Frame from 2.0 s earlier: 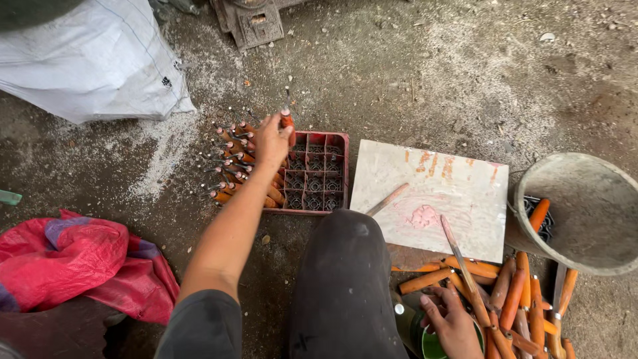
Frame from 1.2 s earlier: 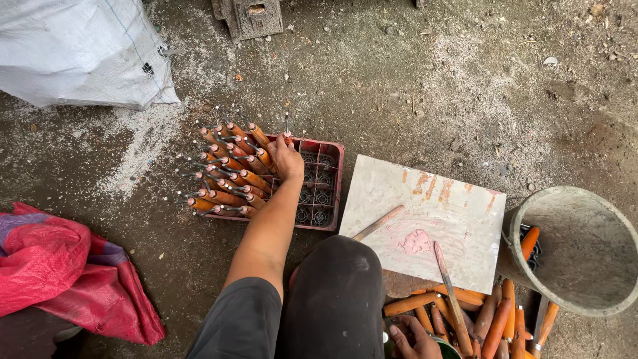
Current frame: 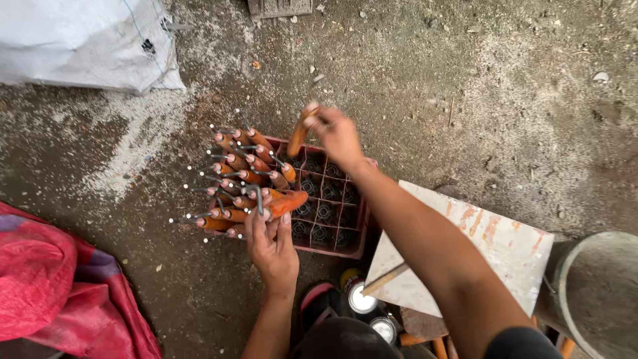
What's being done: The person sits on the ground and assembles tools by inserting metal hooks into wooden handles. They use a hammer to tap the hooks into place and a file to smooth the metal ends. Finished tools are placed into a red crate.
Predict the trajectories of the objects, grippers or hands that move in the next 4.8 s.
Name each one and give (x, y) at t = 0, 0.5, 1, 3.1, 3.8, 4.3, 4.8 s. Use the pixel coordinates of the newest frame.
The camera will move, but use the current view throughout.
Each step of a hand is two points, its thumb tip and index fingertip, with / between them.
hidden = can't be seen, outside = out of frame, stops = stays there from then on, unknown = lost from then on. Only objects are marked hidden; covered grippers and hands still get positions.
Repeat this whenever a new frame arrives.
reddish wooden-handled hook tool: (284, 204) (297, 96) (233, 76) (245, 46) (272, 26) stops
orange wooden-handled hook tool: (300, 132) (536, 222) (516, 301) (505, 257) (558, 89) (534, 38) (562, 73)
left hand: (284, 215)/(271, 198) (299, 107)/(288, 83) (246, 95)/(219, 73) (273, 48)/(232, 46) outside outside outside
right hand: (306, 119)/(306, 108) (612, 222)/(600, 199) (537, 266)/(529, 256) (572, 257)/(565, 244) (629, 168)/outside (490, 175)/(541, 136) (485, 201)/(533, 159)

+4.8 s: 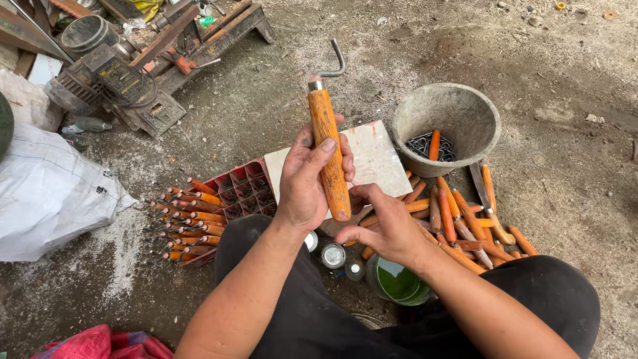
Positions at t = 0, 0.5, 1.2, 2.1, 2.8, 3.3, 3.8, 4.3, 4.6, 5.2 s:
orange wooden-handled hook tool: (327, 150) (323, 156) (207, 231) (156, 262) (163, 284) (166, 276) (207, 226) (229, 178) (232, 181) (254, 180)
left hand: (329, 143)/(337, 117) (336, 143)/(344, 120) (285, 179)/(271, 150) (196, 236)/(181, 227) (193, 280)/(180, 275) (197, 271)/(182, 270) (239, 217)/(226, 211) (254, 178)/(243, 170) (254, 185)/(245, 177) (238, 186)/(211, 175)
right hand: (338, 240)/(352, 196) (346, 231)/(353, 195) (307, 213)/(301, 181) (370, 201)/(372, 165) (373, 214)/(374, 182) (376, 223)/(377, 191) (374, 226)/(376, 195) (396, 239)/(401, 212) (397, 246)/(404, 220) (434, 209)/(448, 216)

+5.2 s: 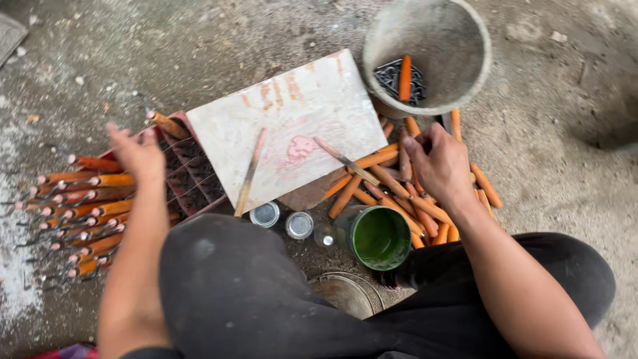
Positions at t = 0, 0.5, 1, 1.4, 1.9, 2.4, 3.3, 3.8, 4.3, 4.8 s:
light orange wooden handle: hidden hidden hidden hidden (390, 164) (361, 160) (361, 162) (359, 158) (357, 188) (361, 192)
left hand: (149, 124)/(102, 111) (174, 109)/(153, 68) (248, 141)/(244, 127) (257, 146)/(255, 133) (372, 165)/(370, 165) (375, 167)/(355, 169) (373, 173)/(353, 170) (369, 168)/(344, 165) (361, 203)/(347, 185) (371, 210)/(361, 187)
right hand: (408, 140)/(421, 146) (371, 185)/(373, 178) (347, 184)/(359, 174) (344, 185)/(359, 176) (413, 176)/(401, 158) (410, 240)/(414, 242) (368, 200)/(375, 184) (406, 221)/(414, 205) (453, 171)/(449, 170) (404, 202)/(405, 183)

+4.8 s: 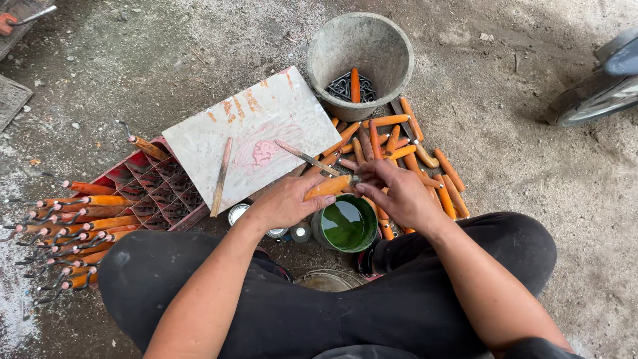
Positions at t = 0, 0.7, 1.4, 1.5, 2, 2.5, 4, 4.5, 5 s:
light orange wooden handle: (325, 188) (326, 198) (327, 198) (327, 198) (307, 178) (279, 171) (308, 179) (328, 167) (328, 177)
small metal ferrule: (355, 181) (352, 190) (353, 193) (352, 193) (330, 165) (293, 153) (326, 169) (342, 157) (331, 156)
claw hammer: hidden hidden hidden hidden hidden hidden (427, 203) (457, 156) (366, 198)
left hand: (333, 201)/(327, 186) (336, 211)/(328, 194) (333, 213)/(321, 197) (330, 214)/(319, 198) (319, 191)/(308, 171) (293, 174)/(280, 167) (318, 186)/(314, 170) (341, 172)/(330, 165) (343, 181)/(335, 160)
right hand: (360, 189)/(359, 174) (355, 197)/(354, 187) (354, 203)/(351, 189) (353, 203)/(350, 189) (376, 161)/(377, 135) (411, 163)/(428, 167) (421, 193)/(421, 191) (461, 138)/(453, 143) (376, 219)/(387, 200)

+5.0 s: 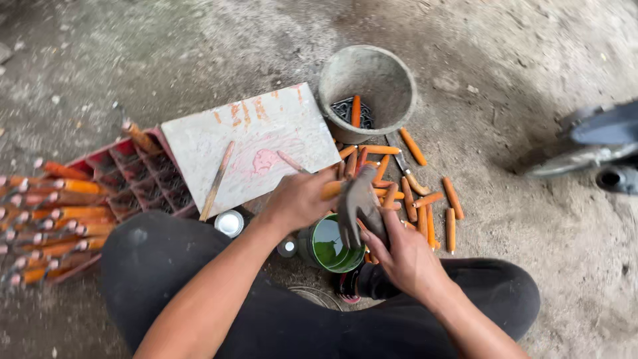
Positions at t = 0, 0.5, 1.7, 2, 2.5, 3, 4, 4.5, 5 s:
light orange wooden handle: (331, 189) (317, 179) (325, 183) (325, 187) (310, 179) (261, 178) (226, 172) (225, 132) (229, 128)
small metal ferrule: (336, 170) (327, 167) (342, 174) (342, 180) (324, 164) (266, 156) (230, 147) (226, 104) (231, 98)
claw hammer: (367, 214) (412, 201) (395, 195) (386, 208) (421, 188) (401, 205) stops
bent metal hook: hidden hidden hidden hidden hidden hidden (407, 87) (281, 164) (290, 175)
left hand: (345, 196)/(340, 175) (337, 187)/(331, 186) (343, 192)/(333, 181) (342, 193)/(334, 179) (328, 187)/(317, 168) (272, 181)/(266, 165) (238, 173)/(228, 161) (238, 128)/(230, 121) (243, 124)/(235, 114)
right hand: (373, 236)/(384, 219) (399, 190)/(408, 193) (401, 207)/(400, 195) (393, 226)/(393, 201) (412, 172)/(423, 177) (416, 140)/(421, 143) (402, 96)/(395, 94) (283, 166)/(285, 156) (295, 194)/(301, 181)

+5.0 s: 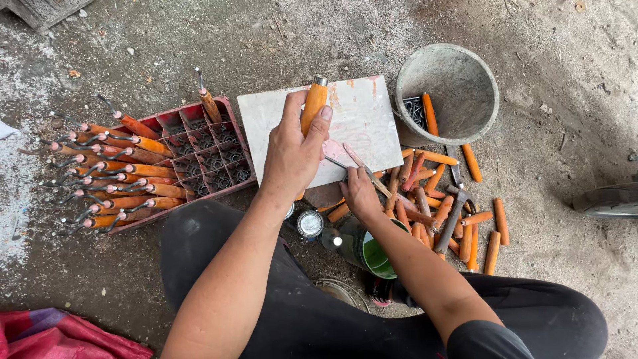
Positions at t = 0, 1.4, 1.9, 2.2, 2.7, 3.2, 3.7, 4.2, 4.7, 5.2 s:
light orange wooden handle: (312, 112) (306, 105) (309, 104) (310, 103) (312, 102) (312, 103) (318, 102) (316, 102) (317, 104) (325, 103)
small metal ferrule: (321, 81) (312, 74) (317, 72) (316, 71) (319, 72) (320, 74) (327, 72) (325, 72) (327, 75) (338, 76)
bent metal hook: (339, 164) (338, 168) (332, 151) (334, 163) (339, 156) (332, 147) (341, 163) (342, 162) (339, 164) (332, 172)
left hand: (329, 110)/(319, 97) (321, 103)/(311, 92) (325, 102)/(314, 89) (325, 100)/(314, 86) (329, 101)/(318, 89) (328, 103)/(317, 92) (334, 101)/(323, 90) (331, 105)/(320, 93) (335, 108)/(320, 94) (344, 106)/(331, 95)
right hand: (341, 183)/(348, 171) (343, 174)/(343, 179) (337, 159)/(336, 168) (350, 161)/(347, 171) (349, 159)/(342, 169) (338, 159)/(335, 172) (347, 179)/(344, 183) (361, 163)/(365, 166) (341, 170)/(337, 182) (338, 178)/(338, 191)

